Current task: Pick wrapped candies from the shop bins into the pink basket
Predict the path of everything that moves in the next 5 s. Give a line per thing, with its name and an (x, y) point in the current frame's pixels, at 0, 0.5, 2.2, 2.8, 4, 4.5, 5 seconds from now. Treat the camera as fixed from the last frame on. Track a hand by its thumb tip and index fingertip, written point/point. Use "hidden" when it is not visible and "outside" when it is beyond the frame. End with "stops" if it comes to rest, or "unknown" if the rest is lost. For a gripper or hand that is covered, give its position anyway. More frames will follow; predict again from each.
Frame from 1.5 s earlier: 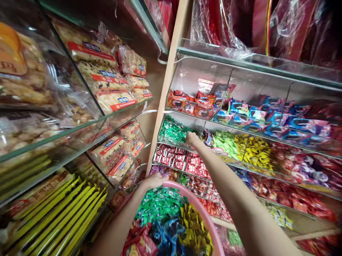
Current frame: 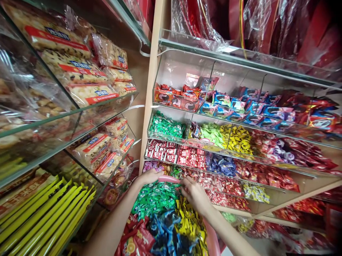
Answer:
pink plastic basket of candies: (165, 222) (165, 223) hidden (162, 214) hidden hidden (162, 214)
right hand: (182, 187)/(180, 187) (182, 188)/(182, 189) (176, 133)/(172, 132) (172, 134)/(171, 134) (165, 181)/(164, 180) (171, 145)/(168, 144) (169, 137)/(175, 135)

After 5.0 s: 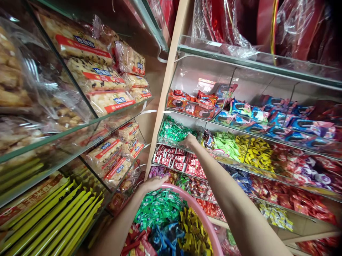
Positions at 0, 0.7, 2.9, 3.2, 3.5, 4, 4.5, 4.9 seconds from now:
pink plastic basket of candies: (168, 228) (168, 230) hidden (169, 245) (168, 243) (168, 231) (164, 220) (161, 210)
right hand: (179, 143)/(185, 141) (181, 145)/(185, 139) (174, 203)/(173, 201) (175, 202)/(173, 200) (173, 198)/(171, 197) (187, 140)/(184, 139) (176, 132)/(176, 126) (162, 132)/(165, 121)

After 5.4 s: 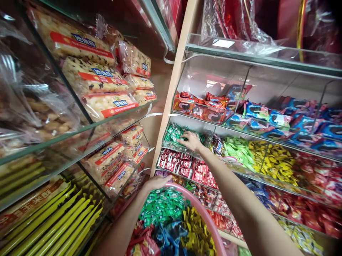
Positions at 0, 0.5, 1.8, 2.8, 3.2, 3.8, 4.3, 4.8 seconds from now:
small green wrapped candy: hidden hidden hidden hidden hidden hidden (196, 142) (182, 183)
right hand: (178, 140)/(179, 138) (179, 140)/(181, 138) (185, 189)/(182, 189) (188, 177)/(185, 180) (189, 143)/(190, 141) (191, 145)/(191, 147) (195, 142)/(192, 145) (186, 181)/(182, 185)

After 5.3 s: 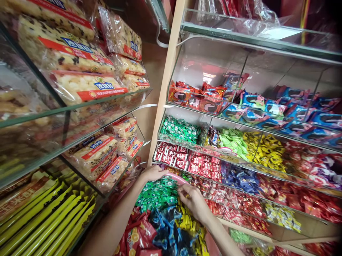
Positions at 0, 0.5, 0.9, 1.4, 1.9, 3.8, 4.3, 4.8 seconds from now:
pink plastic basket of candies: (165, 221) (165, 220) (164, 219) (164, 214) (164, 214) (165, 220) (165, 219) (165, 215)
right hand: (180, 193)/(179, 197) (179, 196)/(177, 202) (174, 196)/(174, 200) (188, 135)/(184, 133) (187, 135)/(185, 131) (179, 202)/(177, 201) (179, 199)/(177, 201) (181, 169)/(180, 172)

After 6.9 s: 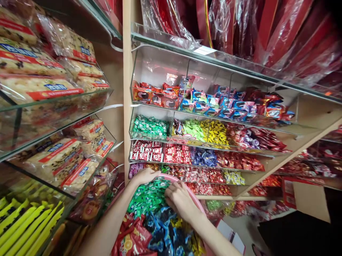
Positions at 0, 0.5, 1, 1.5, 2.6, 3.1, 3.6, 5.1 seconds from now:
pink plastic basket of candies: (160, 222) (178, 243) (178, 251) (173, 237) (164, 214) (160, 219) (163, 222) (156, 213)
left hand: (161, 172)/(152, 181) (183, 185)/(171, 194) (181, 189)/(171, 199) unknown
right hand: (167, 197)/(168, 200) (192, 217)/(192, 220) (193, 222)/(194, 227) (170, 178)/(176, 181) (160, 124)/(158, 125) (162, 188)/(161, 191) (181, 194)/(176, 192) (157, 130)/(154, 129)

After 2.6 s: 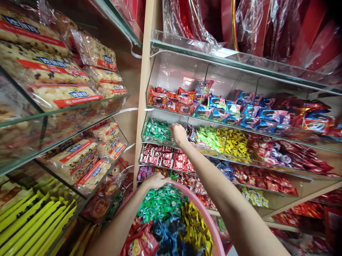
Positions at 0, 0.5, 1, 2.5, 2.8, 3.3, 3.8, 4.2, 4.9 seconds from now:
pink plastic basket of candies: (170, 226) (165, 231) (168, 235) (161, 223) (162, 221) (162, 224) (161, 217) (160, 214) (159, 213)
left hand: (171, 179)/(162, 187) (169, 178)/(160, 188) (172, 181)/(162, 190) (163, 174)/(156, 184) (163, 175)/(158, 182) (162, 175)/(157, 183) (163, 174)/(157, 182) (161, 172)/(154, 182) (160, 170)/(153, 179)
right hand: (172, 128)/(170, 129) (170, 198)/(168, 200) (190, 209)/(185, 205) (169, 135)/(166, 134) (164, 187)/(162, 188) (158, 197)/(158, 198) (158, 164)/(167, 169) (161, 136)/(165, 138) (167, 137)/(168, 139)

